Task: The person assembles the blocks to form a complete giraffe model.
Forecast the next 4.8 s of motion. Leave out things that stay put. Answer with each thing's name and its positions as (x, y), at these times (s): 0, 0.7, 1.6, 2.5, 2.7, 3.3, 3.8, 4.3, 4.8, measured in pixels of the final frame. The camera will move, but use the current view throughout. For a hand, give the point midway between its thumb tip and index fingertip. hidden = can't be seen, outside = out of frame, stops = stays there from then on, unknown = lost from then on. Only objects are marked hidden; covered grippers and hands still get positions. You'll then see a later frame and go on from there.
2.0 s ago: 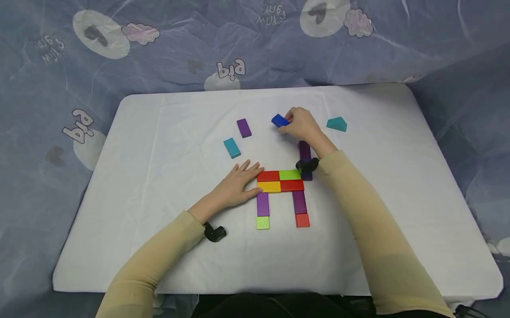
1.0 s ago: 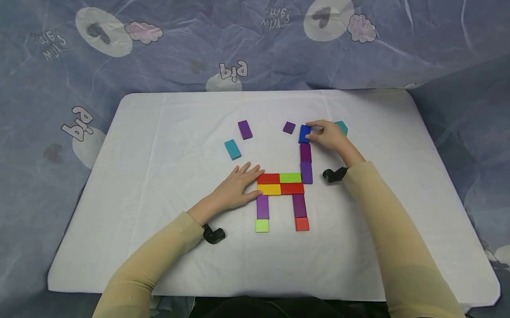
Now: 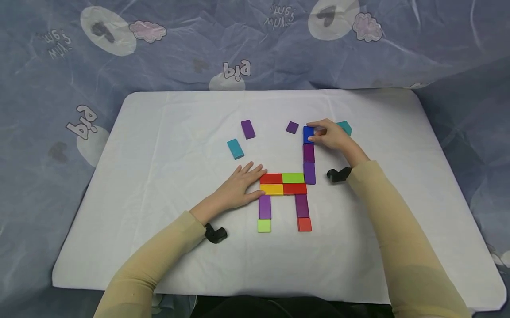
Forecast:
purple rectangular block: (248, 129) (248, 129) (250, 133) (317, 115) (317, 116) (309, 118) stops
right hand: (315, 131) (309, 120) (253, 132) (322, 114) (323, 113) (318, 115) (315, 117) (315, 117) (300, 124)

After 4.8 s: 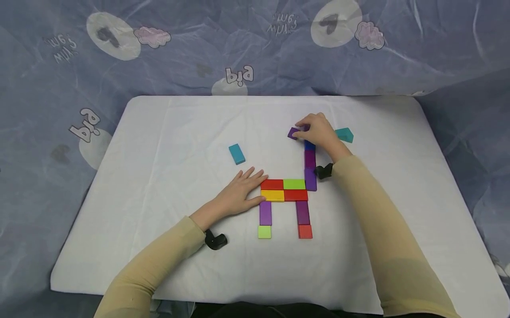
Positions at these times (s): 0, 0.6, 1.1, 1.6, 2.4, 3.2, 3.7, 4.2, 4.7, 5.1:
small purple square block: (293, 133) (305, 113) stops
teal triangular block: (344, 134) (344, 134) (344, 134) (344, 134) (344, 134) (344, 133) (343, 132) (333, 125) (332, 121) (328, 114)
right hand: (302, 130) (312, 114) (324, 112) (316, 113) (317, 116) (326, 115) (348, 132) (340, 118) (341, 116) (337, 109)

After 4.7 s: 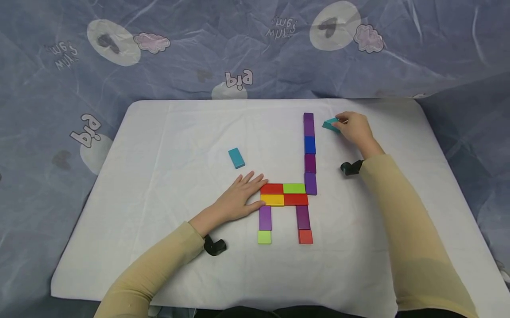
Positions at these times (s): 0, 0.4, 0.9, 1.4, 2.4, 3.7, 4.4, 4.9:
teal triangular block: (331, 125) (327, 118) (323, 117) (323, 117) hidden hidden hidden (326, 116)
right hand: (341, 119) (337, 112) (332, 111) (331, 111) (311, 123) (307, 123) (308, 122) (310, 139)

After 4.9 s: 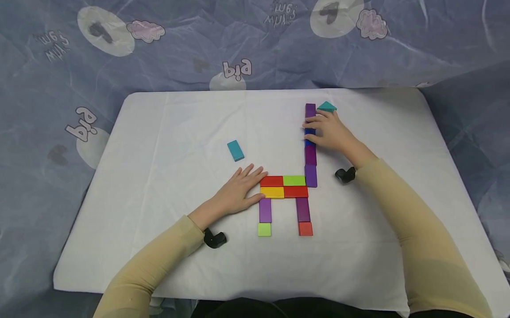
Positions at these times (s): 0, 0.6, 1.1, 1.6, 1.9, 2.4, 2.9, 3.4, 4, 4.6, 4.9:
right hand: (311, 131) (311, 139) (312, 139) (311, 140) (312, 141) (311, 151) (318, 153) (319, 159) (319, 158) (321, 164) (320, 177)

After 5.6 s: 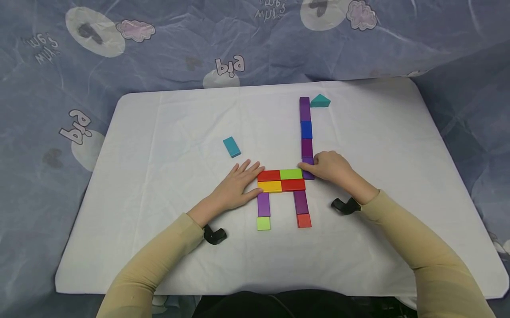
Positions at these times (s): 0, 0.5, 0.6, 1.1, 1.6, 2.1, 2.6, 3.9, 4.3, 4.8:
turquoise rectangular block: (232, 147) (232, 147) (232, 147) (232, 147) (232, 147) (232, 147) (232, 147) (232, 148) (234, 154) (238, 164)
right hand: (315, 170) (317, 171) (313, 177) (306, 198) unknown

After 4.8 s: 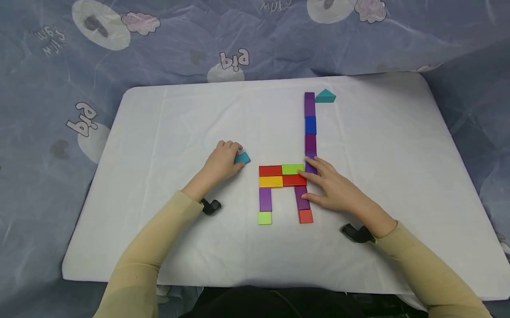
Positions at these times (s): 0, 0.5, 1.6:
turquoise rectangular block: (241, 159) (247, 174) hidden
left hand: (248, 158) (255, 175) unknown

